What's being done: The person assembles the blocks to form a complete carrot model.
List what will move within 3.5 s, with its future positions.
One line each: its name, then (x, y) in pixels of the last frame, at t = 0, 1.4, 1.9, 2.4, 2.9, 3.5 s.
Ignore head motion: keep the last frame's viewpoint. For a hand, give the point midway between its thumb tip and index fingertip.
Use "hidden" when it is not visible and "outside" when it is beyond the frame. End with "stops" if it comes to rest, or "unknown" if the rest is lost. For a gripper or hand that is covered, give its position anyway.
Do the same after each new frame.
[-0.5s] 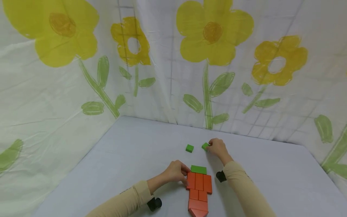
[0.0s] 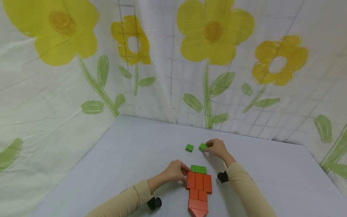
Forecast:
small green cube block: (203, 147) (190, 161) stops
small green cube block: (190, 148) (190, 148) (190, 148) (190, 148) (196, 149) (207, 159)
right hand: (203, 148) (191, 161) (194, 153) (189, 148) (196, 149) (206, 160)

